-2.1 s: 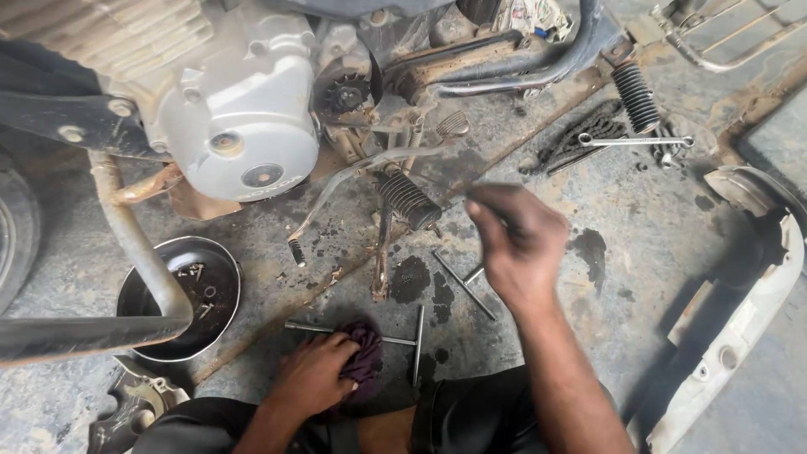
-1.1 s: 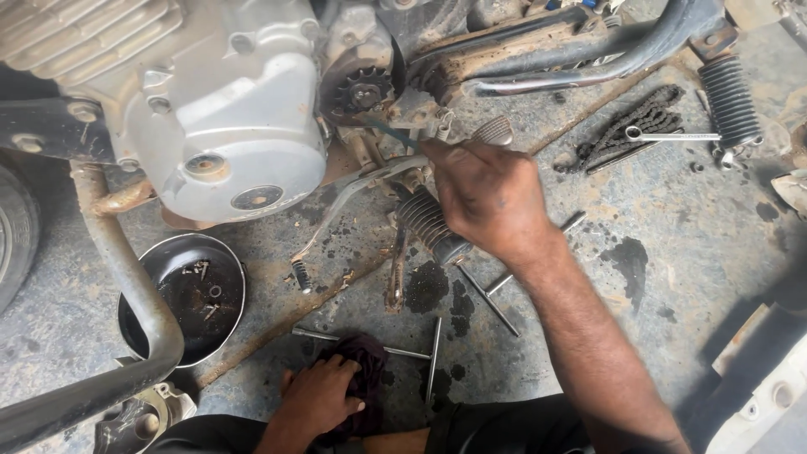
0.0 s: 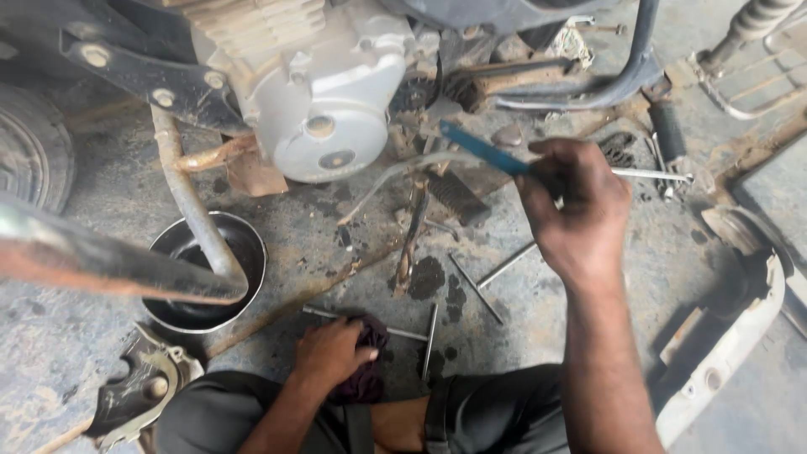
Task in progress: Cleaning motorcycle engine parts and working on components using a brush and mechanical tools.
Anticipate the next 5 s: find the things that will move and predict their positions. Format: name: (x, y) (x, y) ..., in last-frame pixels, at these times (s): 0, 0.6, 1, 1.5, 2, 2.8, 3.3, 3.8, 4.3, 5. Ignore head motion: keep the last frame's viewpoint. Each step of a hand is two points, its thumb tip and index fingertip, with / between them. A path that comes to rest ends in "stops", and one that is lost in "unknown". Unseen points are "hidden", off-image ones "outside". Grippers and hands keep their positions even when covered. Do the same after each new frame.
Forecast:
blue hacksaw blade: (497, 158) (385, 348) (450, 313) (434, 152) (409, 136) (406, 120) (436, 117) (424, 124) (400, 106) (406, 139)
left hand: (370, 362)/(357, 336) (377, 347)/(379, 338) (368, 344)/(345, 304) (379, 320)/(366, 300) (385, 324)/(372, 307) (383, 329)/(371, 311) stops
right hand: (514, 174)/(520, 150) (416, 356)/(430, 336) (431, 323)/(433, 304) (445, 158)/(440, 143) (414, 138)/(401, 117) (406, 121)/(400, 114) (425, 133)/(425, 114) (438, 127)/(424, 114) (400, 113)/(393, 100) (404, 137)/(398, 130)

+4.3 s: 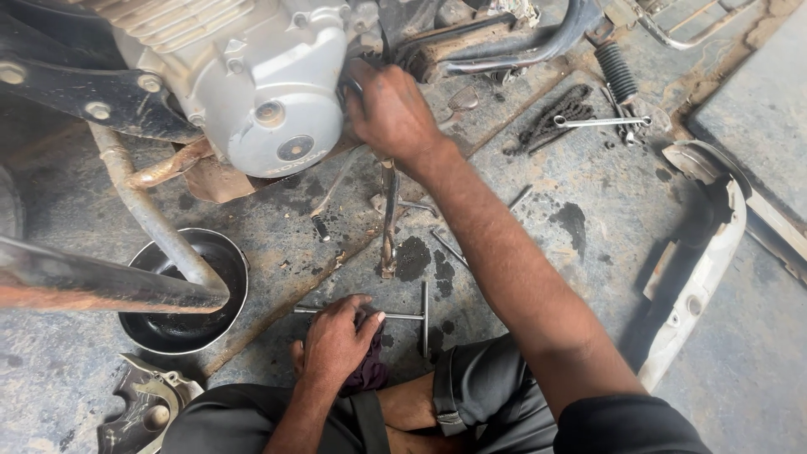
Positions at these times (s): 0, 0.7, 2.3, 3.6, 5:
blue hacksaw blade: (356, 86) (367, 117) (455, 71) hidden (448, 65)
left hand: (379, 317)/(365, 302) (377, 313)/(362, 299) (386, 336)/(370, 313) (393, 346)/(396, 313) (397, 348)/(389, 313)
right hand: (357, 93)/(348, 81) (364, 116)/(357, 110) (455, 68)/(452, 58) (454, 83)/(455, 91) (434, 52)/(439, 46)

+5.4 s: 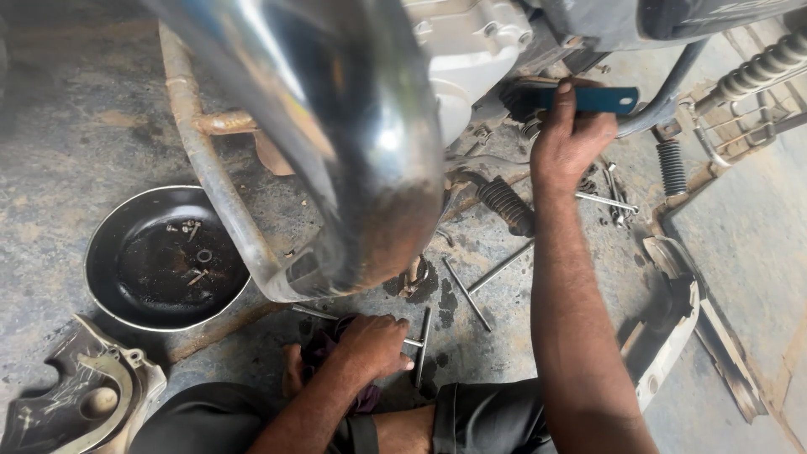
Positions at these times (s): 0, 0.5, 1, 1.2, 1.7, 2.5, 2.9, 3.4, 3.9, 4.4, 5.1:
blue hacksaw blade: (575, 100) (558, 99) (573, 101) (556, 103) (552, 107) (565, 103) (540, 107) (561, 98) (569, 103) (579, 100) (580, 110)
right hand: (567, 82)/(561, 84) (552, 85)/(545, 94) (561, 85)/(553, 95) (548, 92)/(545, 103) (541, 94)/(540, 101) (545, 91)/(540, 101) (541, 90)/(537, 95) (537, 100)/(534, 121) (538, 103)/(543, 135) (561, 112)/(553, 133) (567, 109)/(552, 125)

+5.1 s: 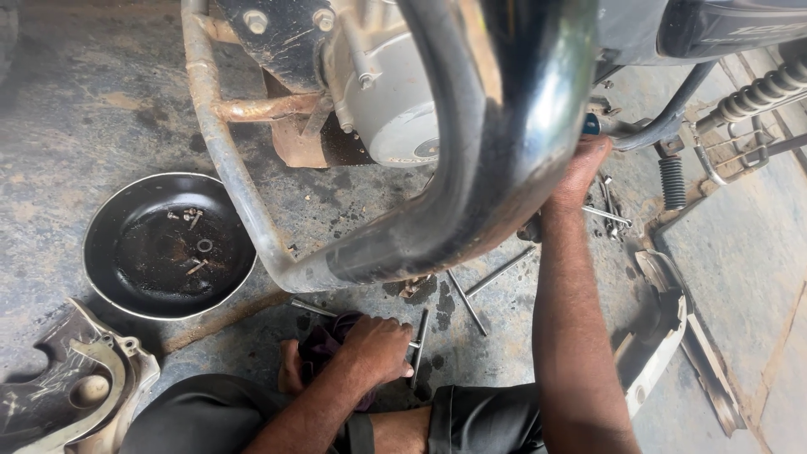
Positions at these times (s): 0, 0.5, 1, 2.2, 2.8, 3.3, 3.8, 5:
blue hacksaw blade: (589, 124) (576, 126) (582, 126) (577, 121) hidden hidden hidden (528, 183)
right hand: (577, 121)/(561, 136) (574, 119)/(567, 125) (567, 120)/(565, 112) (544, 111)/(557, 111) (565, 110)/(567, 111) (558, 120)/(557, 120) (565, 116)/(562, 117) (505, 179)/(501, 167)

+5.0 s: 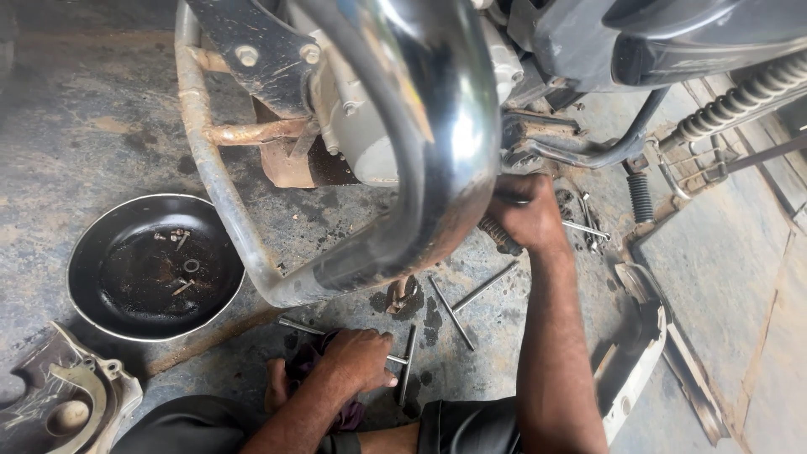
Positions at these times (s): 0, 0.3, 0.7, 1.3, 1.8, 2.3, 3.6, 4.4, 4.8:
blue hacksaw blade: (504, 198) (520, 191) (512, 187) (531, 167) (532, 178) (552, 160) (565, 179) (541, 171) (525, 183)
right hand: (483, 194)/(479, 183) (478, 193)/(481, 182) (512, 195)/(498, 186) (540, 159)/(539, 152) (541, 173)/(535, 171) (554, 159)/(552, 158) (568, 167)/(567, 164) (530, 168)/(531, 161) (537, 170)/(535, 174)

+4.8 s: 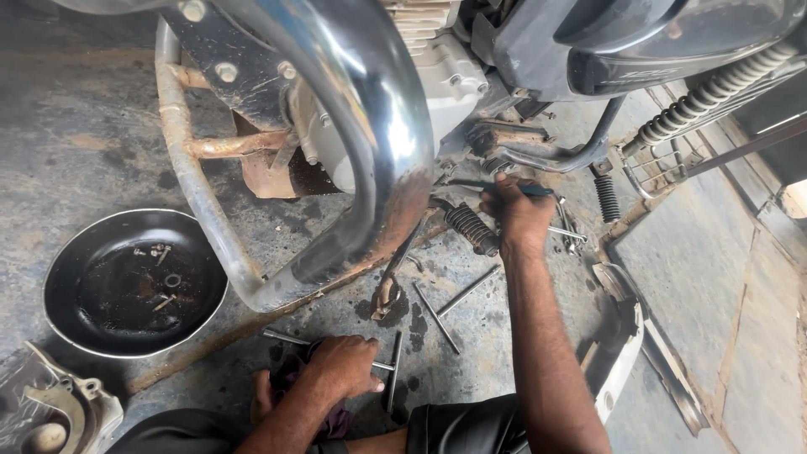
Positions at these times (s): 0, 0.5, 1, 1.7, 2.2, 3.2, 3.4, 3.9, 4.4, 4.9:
blue hacksaw blade: (498, 187) (503, 183) (510, 196) (563, 156) (550, 158) (535, 157) (538, 162) (539, 159) (542, 162) (543, 153)
right hand: (508, 175)/(507, 178) (503, 181)/(506, 179) (488, 187)/(488, 184) (595, 139)/(570, 144) (543, 136)/(548, 148) (546, 148)/(546, 150) (543, 149)/(547, 149) (548, 153)/(551, 152) stops

